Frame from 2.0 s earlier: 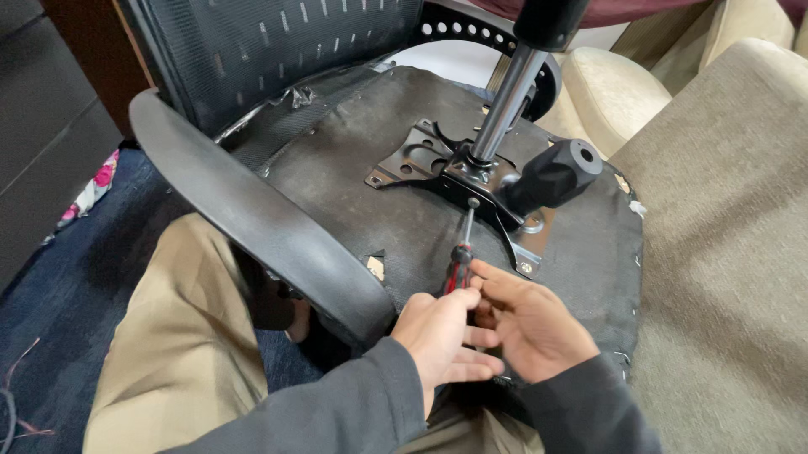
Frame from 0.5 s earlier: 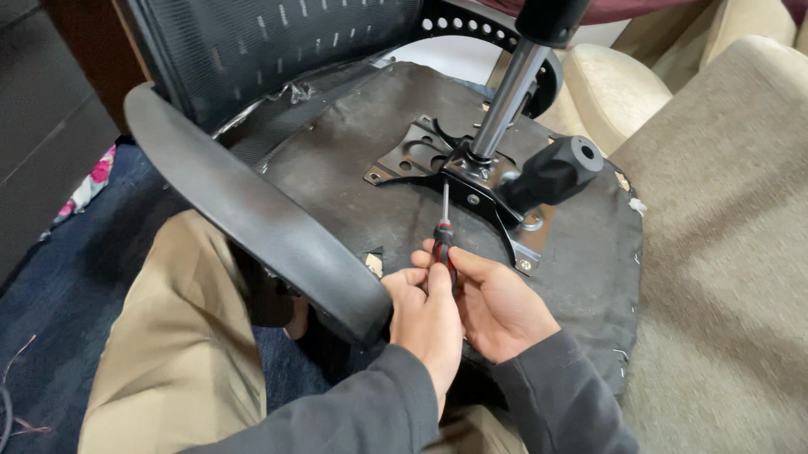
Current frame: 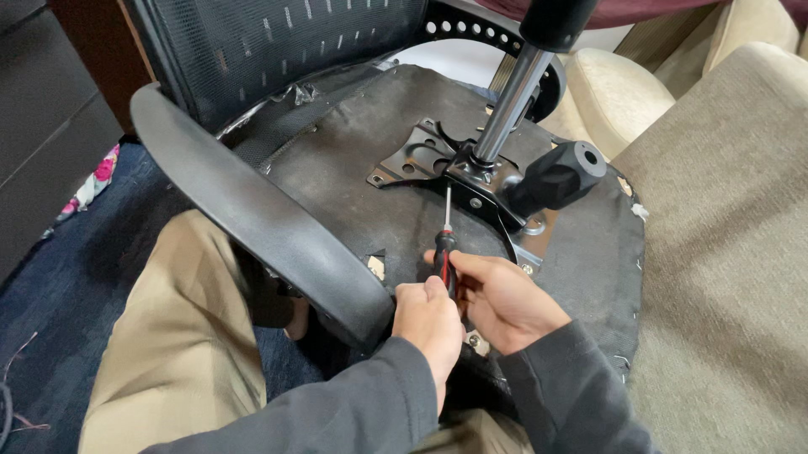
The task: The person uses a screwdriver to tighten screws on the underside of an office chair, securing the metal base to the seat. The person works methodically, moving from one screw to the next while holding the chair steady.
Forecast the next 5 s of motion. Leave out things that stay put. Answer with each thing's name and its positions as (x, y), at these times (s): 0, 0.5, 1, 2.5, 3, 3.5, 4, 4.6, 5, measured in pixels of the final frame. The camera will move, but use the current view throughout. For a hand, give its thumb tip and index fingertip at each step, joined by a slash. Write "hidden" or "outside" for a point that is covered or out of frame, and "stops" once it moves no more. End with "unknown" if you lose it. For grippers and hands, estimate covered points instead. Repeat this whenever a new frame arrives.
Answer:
red and black screwdriver: (446, 247) (441, 244) (442, 243) (456, 246) (451, 251) (456, 254) (529, 282) (414, 259) (362, 239)
black office chair with metal base mechanism: (437, 190) (437, 190) (437, 190) (437, 190) (437, 190) (437, 190) (437, 190) (384, 171) (376, 175)
left hand: (436, 276)/(444, 295) (443, 268)/(447, 286) (462, 276)/(427, 282) (455, 276)/(466, 291) (460, 289)/(475, 294) (458, 285)/(475, 297) (475, 345)/(469, 307) (339, 249)/(336, 231) (266, 176)/(250, 169)
right hand: (452, 251)/(430, 256) (444, 254)/(430, 272) (445, 250)/(428, 264) (463, 252)/(445, 260) (461, 264)/(440, 275) (454, 264)/(436, 268) (522, 314)/(525, 299) (415, 284)/(420, 263) (356, 269)/(361, 259)

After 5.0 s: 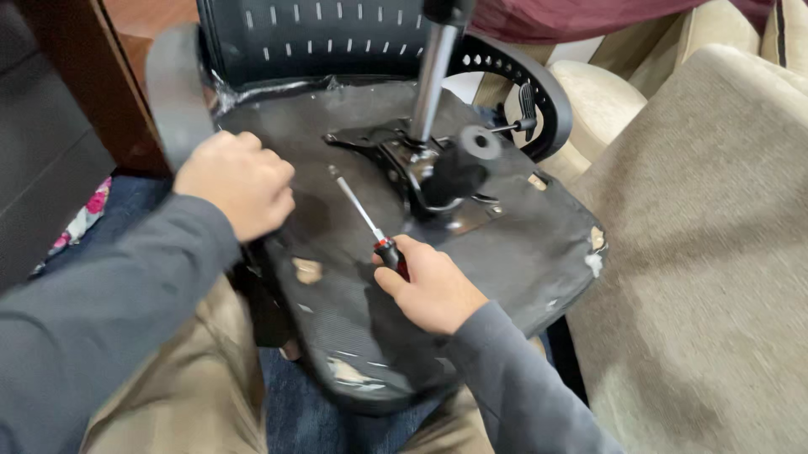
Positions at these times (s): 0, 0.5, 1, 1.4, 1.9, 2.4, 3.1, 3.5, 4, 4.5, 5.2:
red and black screwdriver: (384, 245) (456, 259) (487, 276) (426, 315) (370, 350) (348, 347) (361, 318) (325, 295) (304, 287) (368, 284) (386, 258)
black office chair with metal base mechanism: (390, 180) (366, 184) (373, 183) (373, 209) (338, 236) (336, 227) (386, 236) (373, 221) (385, 224) stops
silver screw: hidden (456, 275) (456, 275) (456, 275) (456, 275) (456, 275) (456, 275) (456, 275) (456, 275) (456, 254) (464, 192)
left hand: (285, 194)/(269, 189) (357, 230)/(330, 185) (363, 299)/(348, 235) (302, 266)/(312, 226) (398, 304)/(414, 318) (397, 328)/(407, 333) (407, 301)/(412, 309) (374, 262)/(370, 269) (348, 260)/(358, 257) (400, 258)/(400, 256) (414, 250)/(399, 189)
right hand: (382, 274)/(385, 264) (453, 290)/(463, 272) (483, 302)/(502, 276) (413, 349)/(431, 329) (447, 387)/(432, 353) (560, 320)/(556, 314) (551, 369)/(539, 351) (681, 376)/(631, 375) (466, 264)/(427, 239) (452, 254)/(441, 245) (468, 189)/(462, 180)

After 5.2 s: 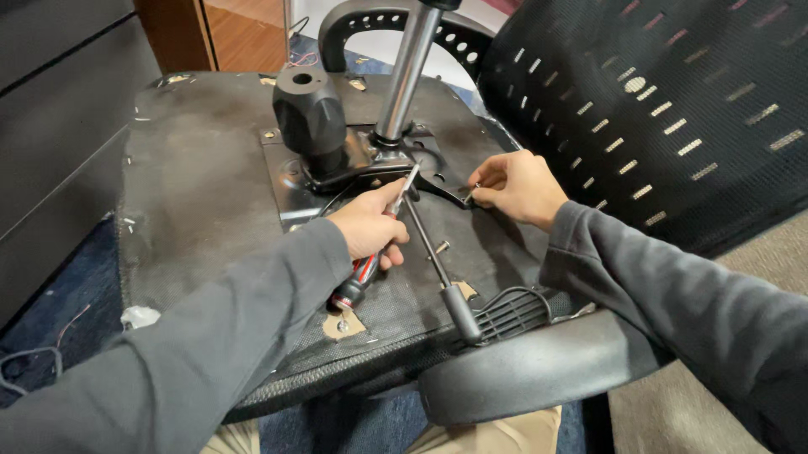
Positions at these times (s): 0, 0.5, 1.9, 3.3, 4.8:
red and black screwdriver: (380, 237) (377, 243) (521, 163) (522, 173) (521, 172)
silver screw: (471, 194) (468, 202) (455, 204) stops
left hand: (406, 235)/(413, 178) (405, 238)/(408, 192) (410, 205)/(444, 206) (429, 263)/(440, 212) (430, 260)/(437, 213)
right hand: (480, 195)/(477, 186) (474, 200)/(473, 193) (562, 136)/(562, 144) (538, 159)/(554, 136) (522, 159)/(533, 154)

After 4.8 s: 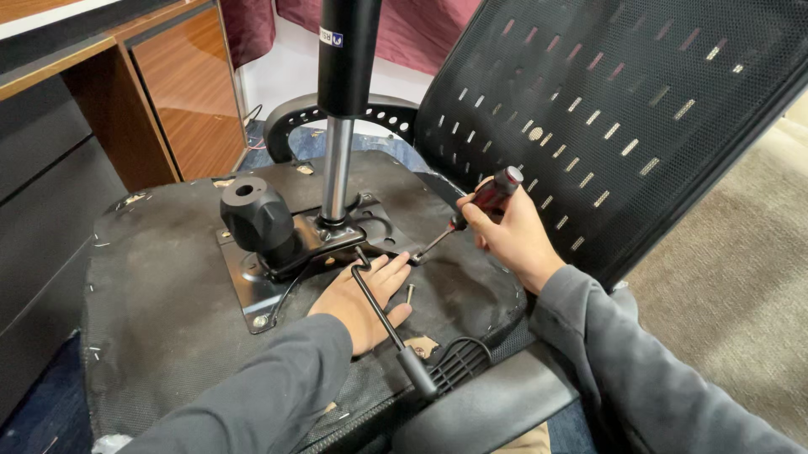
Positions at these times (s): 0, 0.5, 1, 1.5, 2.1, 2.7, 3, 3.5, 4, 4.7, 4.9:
left hand: (404, 311)/(403, 266) (407, 310)/(404, 264) (407, 310)/(406, 265) (406, 309)/(406, 266) (405, 310)/(419, 278) stops

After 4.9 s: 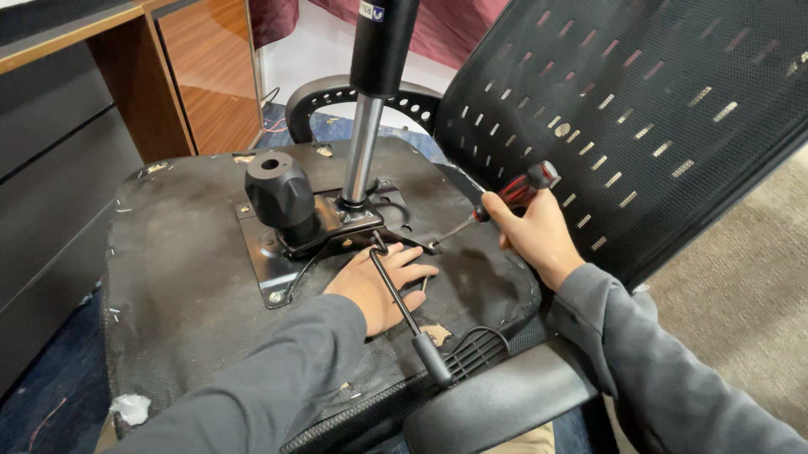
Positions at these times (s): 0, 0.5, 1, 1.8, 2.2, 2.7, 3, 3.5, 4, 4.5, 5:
right hand: (485, 202)/(495, 202) (492, 197)/(499, 184) (485, 200)/(491, 199) (477, 208)/(483, 193) (480, 200)/(488, 195) (488, 195)/(495, 183) (486, 197)/(494, 186) (492, 195)/(496, 189) (488, 194)/(491, 194) (485, 201)/(489, 186) (491, 202)/(501, 191)

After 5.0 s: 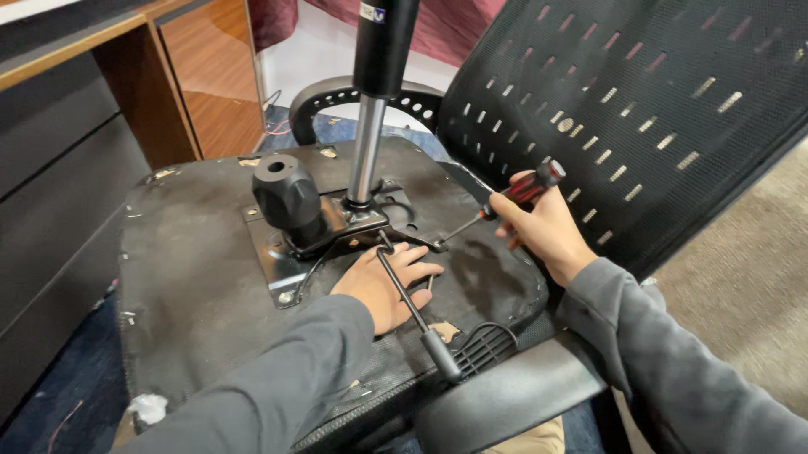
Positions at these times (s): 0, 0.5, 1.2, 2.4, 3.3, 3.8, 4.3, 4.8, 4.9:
right hand: (498, 203)/(508, 191) (488, 201)/(497, 196) (493, 201)/(500, 203) (499, 196)/(505, 182) (503, 194)/(510, 174) (498, 188)/(514, 179) (503, 197)/(507, 175) (495, 196)/(509, 196) (502, 198)/(513, 183)

